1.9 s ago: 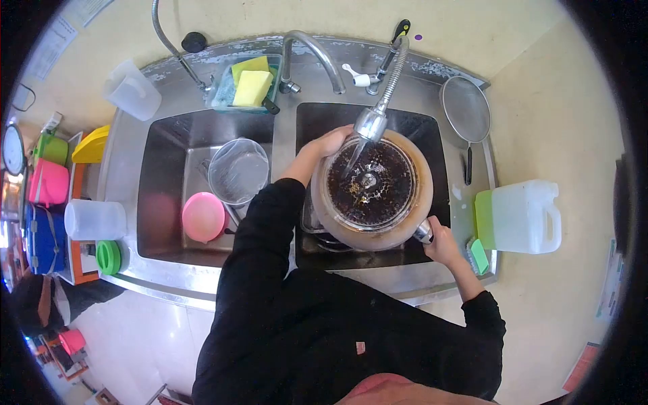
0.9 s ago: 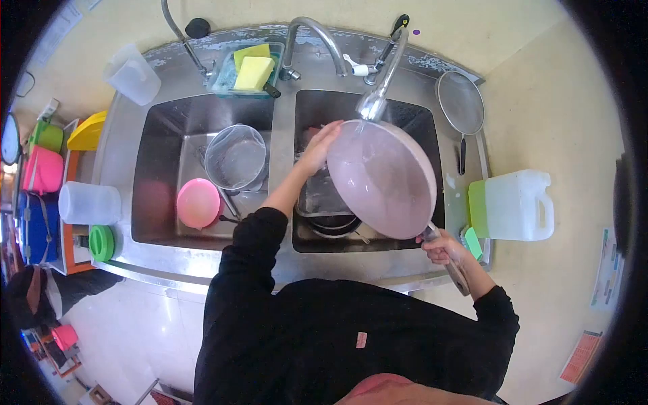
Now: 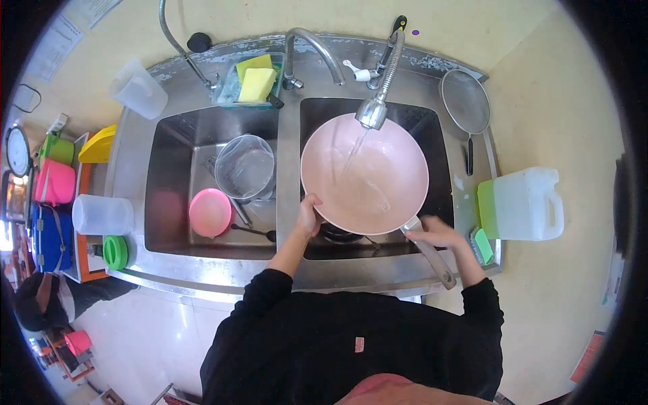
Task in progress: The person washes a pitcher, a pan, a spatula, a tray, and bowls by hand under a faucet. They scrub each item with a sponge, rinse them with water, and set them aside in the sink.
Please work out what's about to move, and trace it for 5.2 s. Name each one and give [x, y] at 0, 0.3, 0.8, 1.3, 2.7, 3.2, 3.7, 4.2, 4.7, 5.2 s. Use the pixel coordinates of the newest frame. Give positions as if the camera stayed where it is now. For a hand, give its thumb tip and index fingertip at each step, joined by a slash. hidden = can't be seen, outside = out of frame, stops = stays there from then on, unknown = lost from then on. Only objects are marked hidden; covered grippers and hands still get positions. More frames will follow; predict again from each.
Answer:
pale pink pan: [364, 174] [362, 175] [360, 179] [364, 178] [399, 159] [426, 171] [364, 184] [361, 182] [361, 175] [354, 169]
left hand: [320, 200]/[331, 188] [324, 201]/[328, 191] [328, 209]/[320, 188] [329, 209]/[319, 185] [352, 181]/[357, 174] [356, 172]/[353, 174] [320, 190]/[332, 186] [322, 202]/[325, 186] [325, 197]/[318, 177] [323, 195]/[308, 171]
right hand: [412, 232]/[414, 232] [362, 174]/[366, 159] [349, 154]/[364, 131] [349, 151]/[369, 131] [436, 231]/[442, 228] [458, 252]/[460, 249] [402, 257]/[410, 267] [356, 163]/[361, 154] [340, 160]/[340, 141] [328, 184]/[324, 159]

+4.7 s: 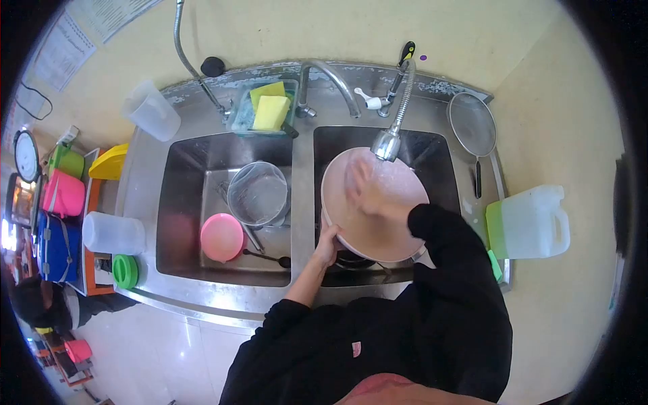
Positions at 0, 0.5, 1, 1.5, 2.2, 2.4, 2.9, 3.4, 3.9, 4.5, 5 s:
pale pink pan: [375, 205] [368, 199] [371, 195] [365, 193] [376, 197] [374, 196] [379, 199] [374, 200] [377, 196] [352, 184] [326, 180]
left hand: [340, 227]/[333, 206] [339, 225]/[323, 201] [339, 222]/[343, 210] [333, 221]/[341, 212] [344, 221]/[349, 209] [344, 219]/[351, 212] [347, 222]/[352, 214] [349, 224]/[334, 203] [341, 217]/[348, 205] [328, 224]/[315, 194] [319, 235]/[281, 201]
right hand: [353, 189]/[353, 170] [342, 212]/[338, 189] [344, 238]/[336, 214] [351, 244]/[340, 224] [364, 186]/[369, 166] [337, 230]/[331, 206] [337, 221]/[331, 200] [336, 220]/[328, 210] [433, 243]/[432, 255] [404, 239]/[405, 232] [379, 228]/[376, 212]

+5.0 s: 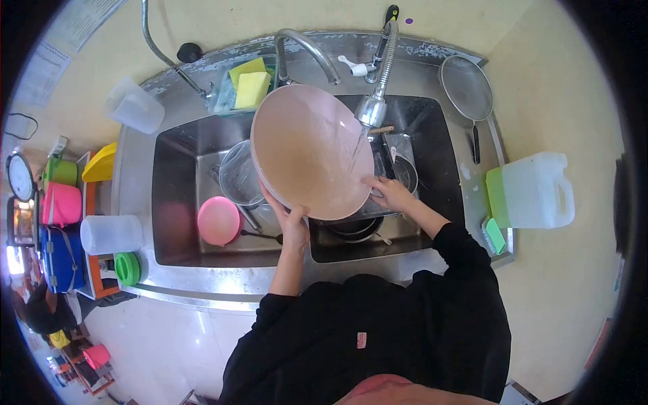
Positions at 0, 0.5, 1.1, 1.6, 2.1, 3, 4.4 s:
pale pink pan: [312, 152] [313, 151] [299, 150] [288, 150] [283, 155] [303, 157] [334, 240]
left hand: [307, 210]/[266, 179] [302, 208]/[267, 177] [298, 205]/[256, 176] [290, 209]/[246, 182] [285, 217]/[240, 190] [289, 214]/[272, 188] [264, 193]/[278, 191]
right hand: [373, 199]/[370, 181] [374, 203]/[366, 181] [363, 194]/[355, 170] [353, 188]/[343, 171] [351, 190]/[342, 168] [373, 194]/[370, 171] [416, 289]/[423, 270]

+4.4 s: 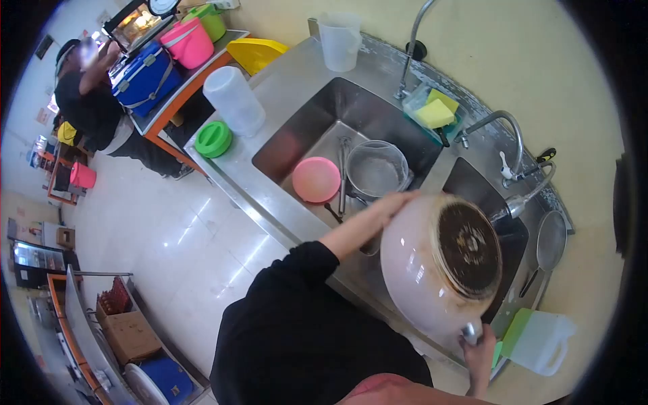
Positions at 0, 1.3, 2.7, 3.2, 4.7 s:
pale pink pan: [440, 265] [294, 80] [299, 82] [297, 82] [303, 82]
translucent plastic pitcher: [234, 100] [236, 105] [211, 119] [219, 146] [232, 141]
left hand: [416, 195]/[423, 203] [236, 97]/[196, 86] [209, 116]/[158, 111] [218, 143]/[174, 142] [345, 182]/[319, 148]
right hand: [462, 338]/[474, 327] [275, 113]/[295, 115] [267, 116]/[275, 123] [251, 110]/[266, 123] [478, 218]/[467, 219]

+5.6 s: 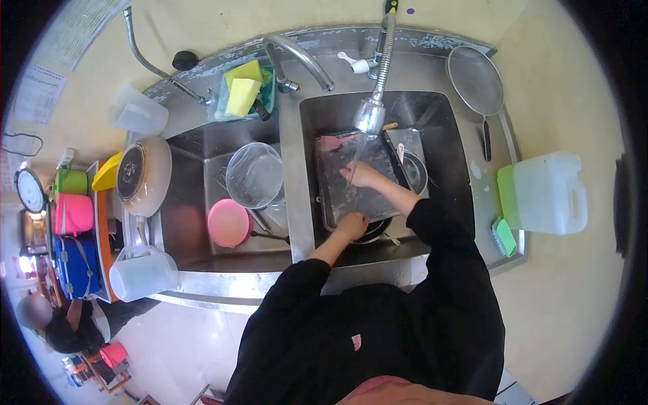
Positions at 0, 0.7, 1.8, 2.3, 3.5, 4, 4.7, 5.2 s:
pink spatula with wooden handle: [354, 136] [365, 178] [343, 203] [400, 248] [426, 230] [412, 212] [367, 187] [362, 191]
pale yellow sponge: [242, 96] [242, 96] [233, 94] [378, 197] [430, 167] [426, 216] [251, 97] [253, 99]
left hand: [368, 220]/[362, 219] [339, 174]/[343, 179] [328, 193]/[339, 193] [361, 200]/[389, 197] [414, 165]/[418, 165] [384, 164]/[396, 174] [345, 184]/[347, 184] [348, 183]/[354, 178]
right hand: [343, 172]/[348, 173] [369, 183]/[364, 175] [231, 109]/[228, 91] [381, 215]/[374, 199] [416, 179]/[416, 174] [412, 241]/[416, 238] [238, 122]/[241, 96] [347, 185]/[352, 166]

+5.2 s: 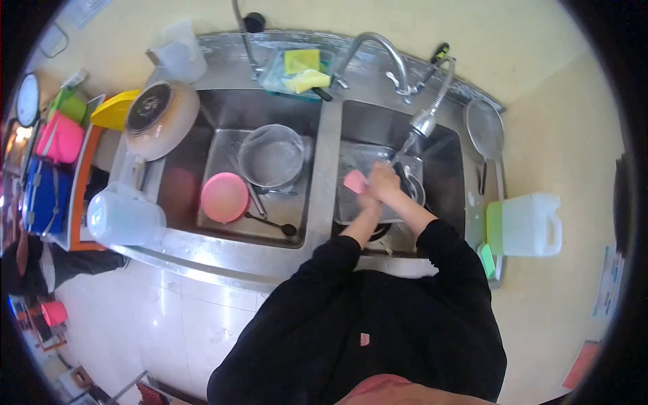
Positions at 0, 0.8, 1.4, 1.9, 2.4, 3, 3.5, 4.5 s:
pink spatula with wooden handle: [378, 192] [362, 181] [368, 187] [382, 190] [376, 193] [379, 191] [366, 161] [381, 184]
left hand: [368, 183]/[373, 179] [346, 179]/[360, 175] [350, 178]/[365, 167] [358, 173]/[366, 175] [340, 168]/[350, 176] [348, 160]/[353, 161] [355, 139]/[365, 145] [369, 159]/[368, 161]
right hand: [372, 181]/[378, 167] [354, 176]/[354, 176] [360, 184]/[361, 176] [378, 184]/[379, 184] [364, 189]/[374, 198] [376, 190]/[386, 198] [370, 174]/[372, 176] [383, 193]/[387, 189]

